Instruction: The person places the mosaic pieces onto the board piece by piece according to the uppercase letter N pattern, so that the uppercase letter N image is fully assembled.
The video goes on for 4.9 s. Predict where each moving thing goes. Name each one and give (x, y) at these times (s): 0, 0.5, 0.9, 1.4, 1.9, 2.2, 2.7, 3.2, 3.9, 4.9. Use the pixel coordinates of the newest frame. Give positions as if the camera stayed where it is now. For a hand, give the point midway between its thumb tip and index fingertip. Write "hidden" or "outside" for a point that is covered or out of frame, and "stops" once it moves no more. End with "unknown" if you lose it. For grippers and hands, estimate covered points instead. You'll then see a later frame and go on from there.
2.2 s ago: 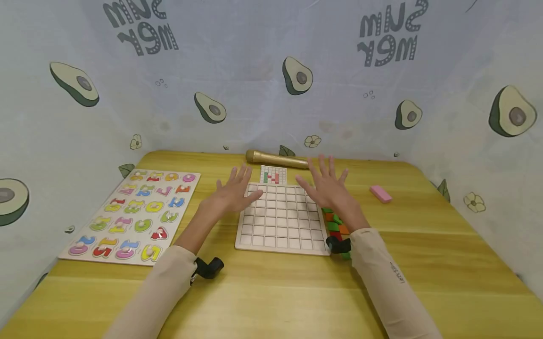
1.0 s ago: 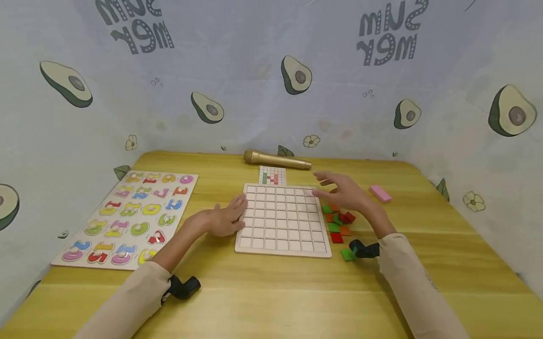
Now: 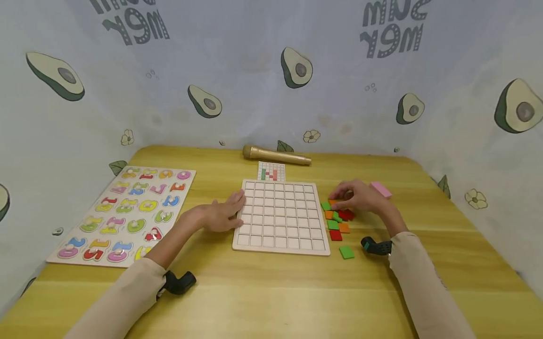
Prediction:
orange square tile: (333, 202) (333, 203) (332, 204) (325, 203) (310, 197) (302, 199) (293, 203) stops
right hand: (340, 205) (342, 206) (342, 205) (333, 200) (320, 195) (312, 197) (304, 202) (302, 202) (301, 201) (307, 200)

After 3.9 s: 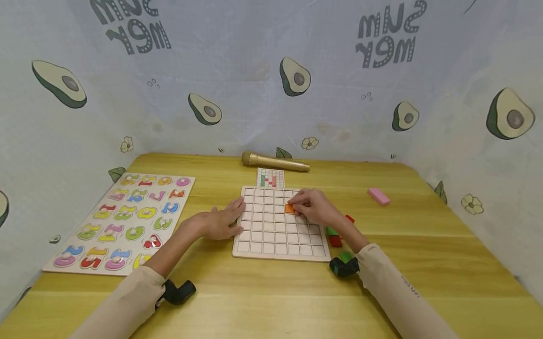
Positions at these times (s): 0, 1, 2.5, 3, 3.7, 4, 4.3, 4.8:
orange square tile: hidden hidden (329, 220) (329, 219) (329, 217) (327, 216) (327, 212) (323, 208)
right hand: (301, 207) (306, 205) (341, 221) (342, 222) (342, 218) (341, 216) (339, 213) (336, 207)

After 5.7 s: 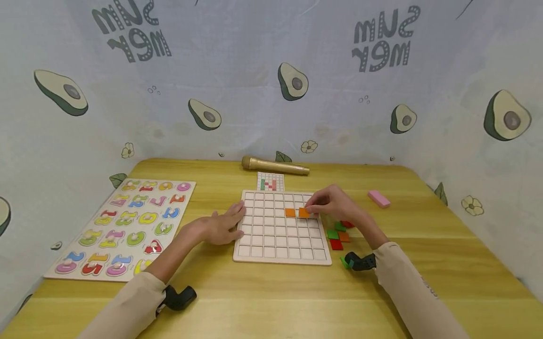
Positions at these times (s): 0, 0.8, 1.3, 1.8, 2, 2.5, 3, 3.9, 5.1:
orange square tile: (304, 213) (293, 220) stops
right hand: (317, 212) (306, 218) (304, 219) (303, 221) (303, 221) (303, 222) (305, 218) (332, 218) (355, 236)

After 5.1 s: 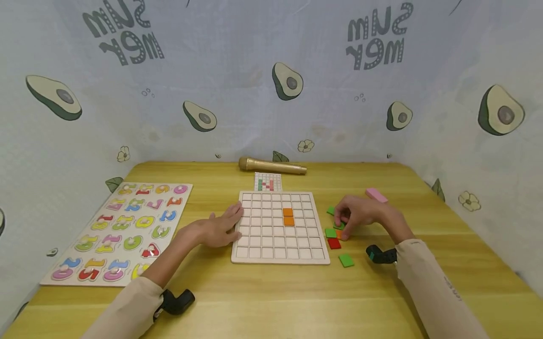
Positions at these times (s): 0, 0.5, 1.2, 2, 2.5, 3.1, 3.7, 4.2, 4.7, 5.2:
orange square tile: (340, 234) (332, 221) (329, 214) (329, 214) (328, 214) (325, 216) (317, 217) (304, 224) (296, 227) (291, 228)
right hand: (352, 234) (344, 223) (341, 217) (341, 218) (342, 216) (337, 215) (330, 216) (317, 222) (308, 223) (303, 224)

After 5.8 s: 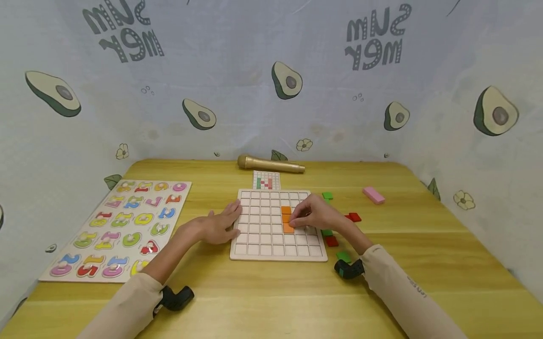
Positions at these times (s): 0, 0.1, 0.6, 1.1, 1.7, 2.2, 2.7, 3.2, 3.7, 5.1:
right hand: (301, 225) (301, 226) (300, 227) (300, 226) (318, 220) (345, 212) (363, 214) (365, 219) stops

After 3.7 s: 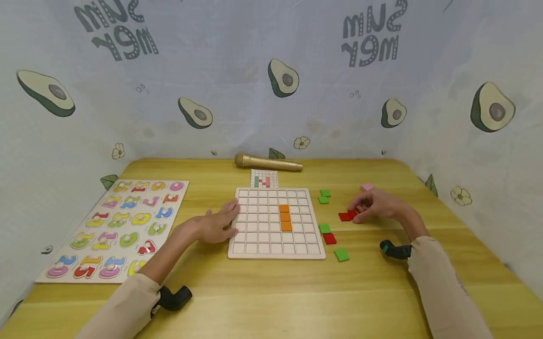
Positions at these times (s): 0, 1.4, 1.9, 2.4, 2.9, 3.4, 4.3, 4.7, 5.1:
red square tile: (353, 214) (355, 214) (354, 214) (352, 212) (345, 209) (337, 210) (317, 218) (311, 220) (301, 224)
right hand: (364, 217) (363, 215) (365, 212) (362, 209) (355, 207) (348, 207) (328, 214) (321, 217) (313, 221)

